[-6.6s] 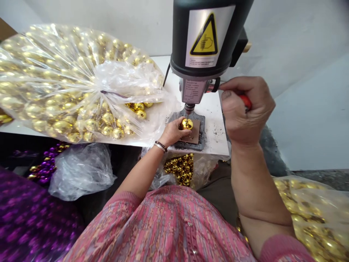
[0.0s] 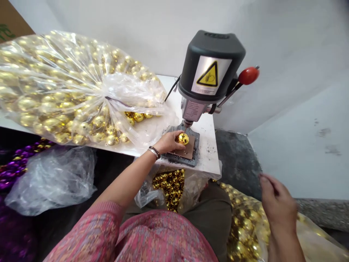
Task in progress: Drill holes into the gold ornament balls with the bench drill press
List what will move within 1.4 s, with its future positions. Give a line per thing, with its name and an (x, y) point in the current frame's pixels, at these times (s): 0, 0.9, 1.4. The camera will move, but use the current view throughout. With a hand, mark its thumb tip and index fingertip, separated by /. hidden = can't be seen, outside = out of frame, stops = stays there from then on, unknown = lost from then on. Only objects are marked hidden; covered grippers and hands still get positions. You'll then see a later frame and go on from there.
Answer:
drill press feed lever with red knob: (247, 76) (258, 89) hidden
right hand: (262, 174)/(256, 172) (250, 50)/(237, 78) unknown

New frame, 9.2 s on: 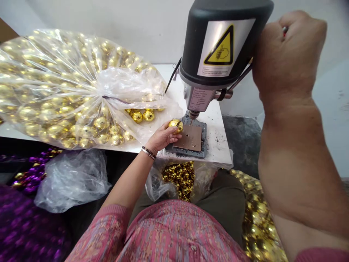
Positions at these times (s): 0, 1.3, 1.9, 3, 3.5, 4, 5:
drill press feed lever with red knob: hidden (272, 78) (243, 121) (279, 77) (276, 83) (277, 65) (266, 48)
gold ornament ball: (176, 127) (189, 132) (189, 132) (185, 150) hidden hidden hidden
gold ornament ball: (137, 116) (137, 116) (137, 116) (137, 116) (149, 121) (164, 128) (189, 131)
left hand: (180, 128)/(177, 123) (190, 140)/(191, 127) (190, 140)/(192, 128) (184, 147)/(185, 136) (151, 115)/(142, 115) (163, 124)/(164, 122) (190, 137)/(191, 125)

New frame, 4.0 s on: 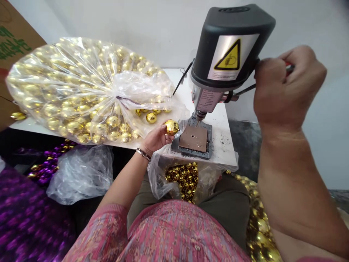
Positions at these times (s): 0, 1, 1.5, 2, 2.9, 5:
drill press feed lever with red knob: (284, 71) (273, 55) (268, 104) (251, 122) (278, 93) (274, 91)
gold ornament ball: (172, 127) (195, 132) (196, 133) (196, 133) (195, 137) hidden
gold ornament ball: (151, 117) (151, 117) (151, 117) (151, 117) (151, 117) (197, 133)
left hand: (170, 124)/(171, 123) (196, 138)/(197, 126) (197, 139)/(198, 127) (198, 140)/(198, 129) (196, 147)/(199, 134) (195, 139)/(196, 128)
right hand: (262, 61)/(272, 71) (264, 28)/(275, 48) (248, 94)/(246, 101) (241, 115)/(239, 116) (263, 78)/(260, 92) (257, 77)/(255, 90)

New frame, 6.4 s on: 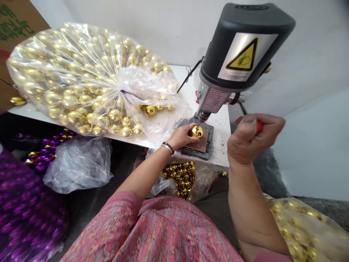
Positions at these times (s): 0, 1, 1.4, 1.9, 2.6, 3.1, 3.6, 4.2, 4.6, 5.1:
drill press feed lever with red knob: (257, 126) (285, 102) (284, 103) (292, 74) (293, 79) (261, 118) (252, 128) (290, 90) (290, 94) (289, 94)
gold ornament ball: (151, 110) (164, 118) (168, 121) (190, 129) (198, 132) (198, 132) (198, 132) (195, 133) (189, 168) hidden
left hand: (196, 140)/(198, 129) (159, 112)/(156, 108) (169, 117)/(169, 118) (189, 134)/(186, 124) (192, 138)/(196, 127) (195, 140)/(198, 127) (195, 140)/(199, 129) (194, 142)/(197, 129) (167, 116)/(167, 112) (160, 118)/(158, 112)
right hand: (248, 118)/(245, 119) (268, 93)/(264, 100) (267, 93)/(263, 101) (281, 61)/(283, 73) (262, 64)/(283, 79) (248, 107)/(248, 110) (245, 120)/(240, 119) (283, 77)/(267, 91) (277, 76)/(264, 93) (276, 75)/(269, 93)

